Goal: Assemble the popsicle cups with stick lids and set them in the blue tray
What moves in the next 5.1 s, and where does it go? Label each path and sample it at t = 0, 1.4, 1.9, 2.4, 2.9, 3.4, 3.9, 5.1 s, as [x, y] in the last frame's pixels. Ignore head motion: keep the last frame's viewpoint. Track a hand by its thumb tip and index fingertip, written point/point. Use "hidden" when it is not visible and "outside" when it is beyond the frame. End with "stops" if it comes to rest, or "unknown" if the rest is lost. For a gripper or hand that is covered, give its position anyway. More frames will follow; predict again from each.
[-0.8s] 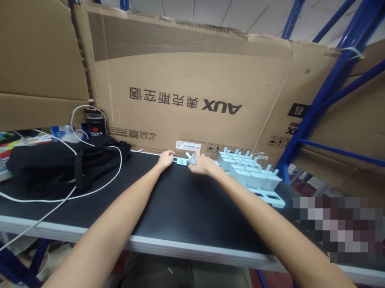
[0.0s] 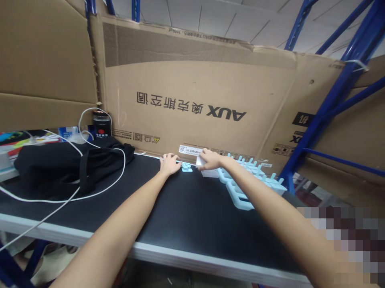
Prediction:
translucent popsicle cup: [201, 162] [207, 167] [207, 167] [207, 167] hidden hidden hidden hidden
translucent popsicle cup: [276, 190] [277, 193] [286, 183] [209, 154] [191, 157] [189, 168] [207, 166] [203, 164]
blue stick lid: [278, 185] [279, 186] [291, 176] [206, 149] [186, 162] hidden hidden hidden
left hand: [181, 162]/[179, 160] [190, 169]/[188, 164] [189, 168]/[187, 165] [175, 160]/[173, 161] [171, 163]/[174, 161] [173, 163]/[175, 162] [184, 165]/[184, 162] [202, 175]/[203, 170]
right hand: [198, 170]/[199, 159] [267, 192]/[274, 191] [275, 180]/[289, 183] [203, 152]/[210, 151] [185, 160]/[192, 153] [190, 176]/[188, 165] [207, 172]/[207, 164] [208, 167]/[204, 159]

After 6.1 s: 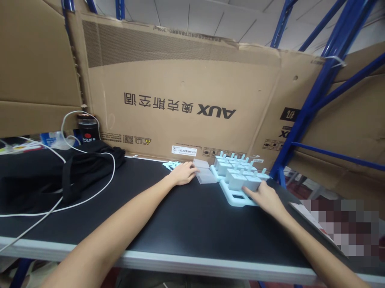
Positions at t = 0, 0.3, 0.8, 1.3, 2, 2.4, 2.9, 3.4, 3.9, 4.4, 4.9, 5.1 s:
translucent popsicle cup: [252, 186] [252, 187] [255, 162] [187, 155] [199, 165] [199, 166] [204, 168] [204, 168] hidden hidden hidden hidden
translucent popsicle cup: [236, 183] [236, 183] [236, 183] hidden hidden hidden [239, 184] [238, 184] [203, 174] [187, 158] [182, 154] [199, 164]
blue stick lid: [253, 179] [253, 179] [259, 152] [182, 157] [176, 166] hidden hidden hidden hidden hidden hidden hidden
blue stick lid: [237, 177] [237, 177] [237, 177] hidden hidden hidden [240, 177] [239, 176] [202, 175] [183, 160] [162, 173] [162, 173]
left hand: [197, 174]/[200, 172] [196, 172]/[198, 169] [164, 168]/[169, 165] [168, 168]/[168, 167] [167, 166]/[166, 166] [168, 168]/[169, 166] [199, 183]/[203, 176] [204, 187]/[207, 179] [201, 160]/[197, 167] [168, 161]/[166, 162] [164, 161]/[165, 163] [164, 165]/[165, 162]
right hand: [244, 185]/[254, 186] [244, 186]/[257, 184] [246, 162]/[257, 160] [180, 161]/[187, 153] [203, 171]/[201, 161] [201, 170]/[200, 164] [229, 184]/[240, 181] [231, 181]/[245, 178] [201, 189]/[207, 179] [182, 165]/[188, 155] [178, 159]/[184, 151] [196, 170]/[195, 157]

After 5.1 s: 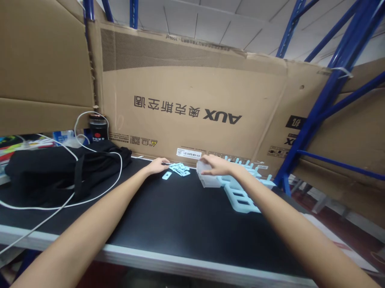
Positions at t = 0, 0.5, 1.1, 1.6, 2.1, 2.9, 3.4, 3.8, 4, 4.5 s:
translucent popsicle cup: [266, 187] [266, 187] [266, 187] [267, 188] [269, 185] [216, 169] [188, 160] [159, 161] [154, 163] [155, 161]
blue stick lid: [167, 175] [172, 178] [177, 168] hidden hidden hidden hidden hidden hidden hidden
blue stick lid: [268, 181] [268, 181] [268, 181] [269, 182] [270, 178] [212, 172] [183, 169] hidden hidden hidden
left hand: [169, 167]/[170, 164] [175, 178]/[168, 176] [177, 172]/[173, 170] [176, 165]/[173, 167] [177, 167]/[175, 169] [180, 176]/[177, 161] [176, 166]/[174, 157] [152, 152]/[152, 152] [152, 158]/[153, 158] [154, 162]/[153, 162]
right hand: [202, 173]/[200, 161] [219, 172]/[217, 161] [267, 182]/[275, 175] [259, 188]/[270, 190] [260, 184]/[275, 187] unknown

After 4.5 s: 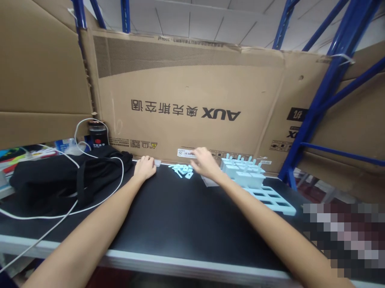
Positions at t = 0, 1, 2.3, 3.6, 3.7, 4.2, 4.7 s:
translucent popsicle cup: [256, 182] [256, 179] [184, 168] [154, 167] stops
translucent popsicle cup: [242, 180] [242, 180] [242, 180] [242, 180] [241, 179] [241, 177] [203, 162]
blue stick lid: [257, 176] [257, 172] [178, 170] hidden hidden hidden hidden
blue stick lid: [243, 174] [243, 174] [243, 174] [243, 174] [241, 173] [242, 171] [199, 159]
left hand: [154, 165]/[154, 164] [186, 178]/[185, 167] [151, 164]/[153, 162] [149, 166]/[153, 163] [150, 166]/[153, 163] [151, 163]/[154, 162] [160, 163]/[162, 164]
right hand: [193, 161]/[192, 156] [250, 178]/[264, 176] [179, 168]/[184, 160] [234, 180]/[243, 182] [232, 181]/[242, 187] [235, 176]/[246, 177] [198, 164]/[205, 157]

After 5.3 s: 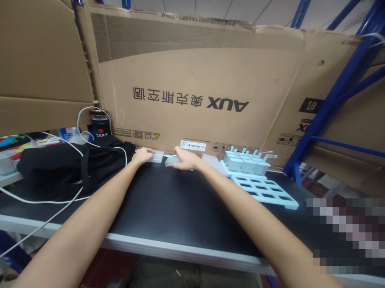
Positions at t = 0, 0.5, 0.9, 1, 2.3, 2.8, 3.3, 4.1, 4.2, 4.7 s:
translucent popsicle cup: [172, 161] [152, 164] stops
translucent popsicle cup: [260, 170] [260, 170] [260, 170] [263, 169] [198, 146] [167, 149] [152, 150] [156, 151] stops
blue stick lid: [262, 163] [262, 163] [262, 163] [264, 163] [193, 146] hidden hidden hidden hidden hidden
blue stick lid: [248, 161] [248, 161] [248, 161] [248, 161] [248, 161] [248, 161] [248, 161] [250, 160] [252, 160] [256, 158]
left hand: [151, 155]/[154, 153] [152, 155]/[154, 153] [153, 154]/[155, 153] [154, 153]/[155, 153] [153, 153]/[155, 152] [149, 150]/[150, 147] [149, 149]/[149, 147] [151, 155]/[153, 149] stops
right hand: [173, 165]/[175, 155] [190, 152]/[190, 144] [260, 163]/[270, 162] [256, 168]/[265, 166] [193, 151]/[201, 144] [169, 152]/[170, 145] [155, 151]/[157, 147] [243, 171]/[246, 168] [242, 170]/[248, 171] [246, 163]/[255, 164]

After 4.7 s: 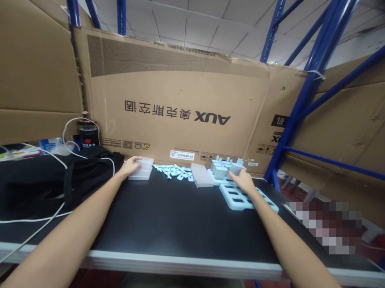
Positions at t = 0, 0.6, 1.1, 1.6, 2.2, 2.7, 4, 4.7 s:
translucent popsicle cup: [235, 171] [192, 156] [172, 160] [141, 164] [143, 166] [142, 165] [142, 167] hidden
translucent popsicle cup: [220, 173] [220, 173] [220, 173] [220, 173] [220, 173] [220, 173] [186, 158] [146, 166]
blue stick lid: [237, 166] [189, 154] hidden hidden hidden hidden hidden hidden
blue stick lid: [221, 167] [221, 167] [221, 167] [221, 167] [221, 167] [221, 168] [181, 158] hidden
right hand: [230, 171]/[238, 171] [186, 158]/[194, 154] [171, 164]/[175, 155] [140, 168]/[142, 161] [157, 168]/[158, 163] [215, 172]/[221, 174] [179, 159]/[188, 155] [148, 171]/[152, 162]

